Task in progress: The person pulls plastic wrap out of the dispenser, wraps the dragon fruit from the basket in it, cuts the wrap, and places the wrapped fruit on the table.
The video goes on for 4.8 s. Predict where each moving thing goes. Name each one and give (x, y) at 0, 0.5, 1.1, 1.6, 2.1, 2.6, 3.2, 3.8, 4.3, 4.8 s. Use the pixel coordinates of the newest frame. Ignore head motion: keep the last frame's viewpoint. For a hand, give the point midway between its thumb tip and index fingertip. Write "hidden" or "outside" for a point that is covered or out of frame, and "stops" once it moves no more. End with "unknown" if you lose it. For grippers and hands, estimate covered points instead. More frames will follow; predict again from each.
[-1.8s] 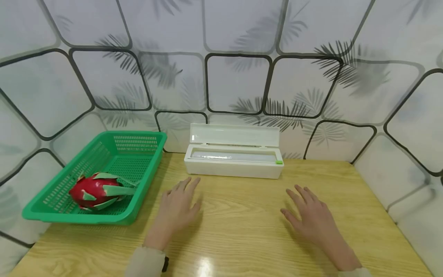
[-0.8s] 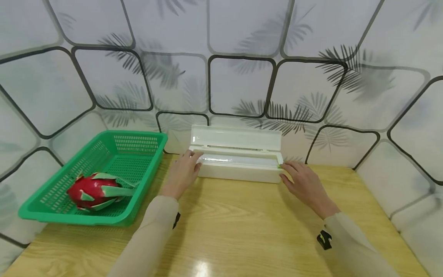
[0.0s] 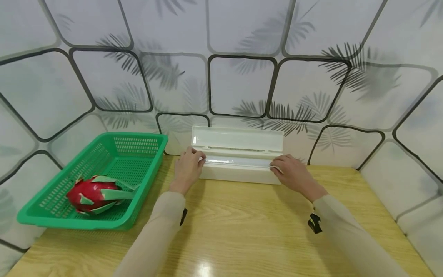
left hand: (206, 158) (204, 157) (203, 150) (207, 151) (209, 148) (208, 146) (208, 147) (204, 150) stops
right hand: (271, 167) (269, 165) (268, 165) (267, 164) (268, 166) (272, 160) (272, 158) (281, 153) (271, 161) (274, 160)

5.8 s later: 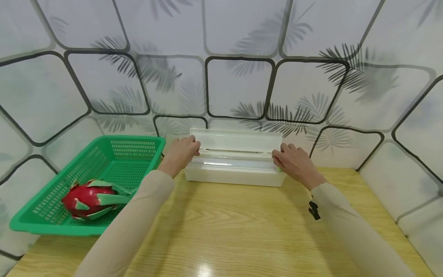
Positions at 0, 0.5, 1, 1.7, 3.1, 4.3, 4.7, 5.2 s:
left hand: (197, 152) (195, 147) (194, 147) (192, 146) (193, 139) stops
right hand: (276, 158) (278, 157) (278, 155) (279, 152) (281, 147) (282, 143) (280, 141) (278, 154)

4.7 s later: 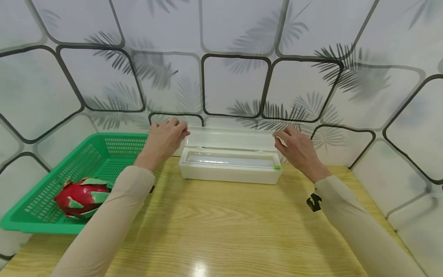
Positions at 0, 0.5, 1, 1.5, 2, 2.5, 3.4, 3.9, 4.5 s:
left hand: (186, 133) (188, 135) (185, 135) (184, 135) (184, 135) (183, 133) (182, 128) (183, 124) (183, 124)
right hand: (275, 139) (274, 152) (277, 144) (277, 140) (277, 138) (278, 136) (279, 130) (279, 129) (280, 126)

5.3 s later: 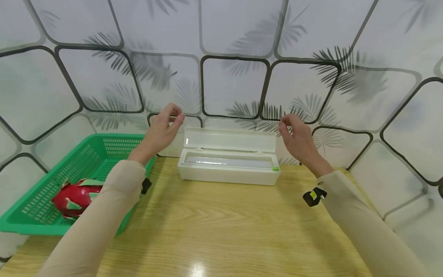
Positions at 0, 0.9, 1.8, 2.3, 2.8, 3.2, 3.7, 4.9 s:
left hand: (183, 115) (181, 112) (181, 110) (186, 113) (192, 119) (188, 115) (189, 117) (182, 111)

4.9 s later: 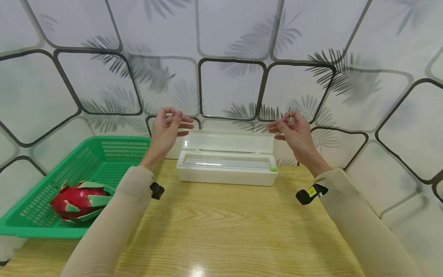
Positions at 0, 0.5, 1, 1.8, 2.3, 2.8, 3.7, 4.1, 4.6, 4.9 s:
clear plastic wrap: (228, 140) (228, 139) (228, 138) (228, 137) (228, 135) (229, 134) (228, 132) stops
left hand: (180, 113) (180, 111) (180, 109) (180, 106) (178, 104) (178, 101) (177, 98) (177, 96) (177, 92) (176, 91)
right hand: (278, 120) (280, 117) (282, 115) (284, 112) (284, 110) (286, 108) (287, 104) (287, 101) (289, 99) (290, 97)

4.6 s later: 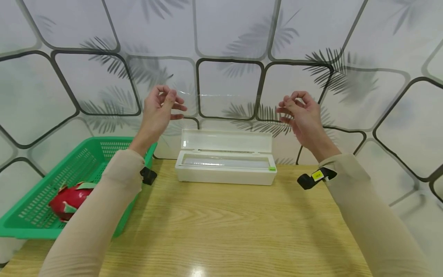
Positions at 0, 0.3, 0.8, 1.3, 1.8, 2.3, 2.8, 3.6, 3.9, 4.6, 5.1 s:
clear plastic wrap: (226, 129) (226, 129) (227, 127) (227, 126) (227, 125) (227, 124) (227, 123) (228, 122) (228, 122) (228, 120) (228, 118)
left hand: (175, 93) (174, 91) (173, 88) (173, 85) (172, 83) (172, 82) (171, 80) (171, 77) (173, 77) (173, 72) (171, 67)
right hand: (287, 98) (287, 97) (289, 94) (290, 92) (291, 89) (293, 88) (293, 86) (295, 83) (295, 84) (296, 79) (296, 76)

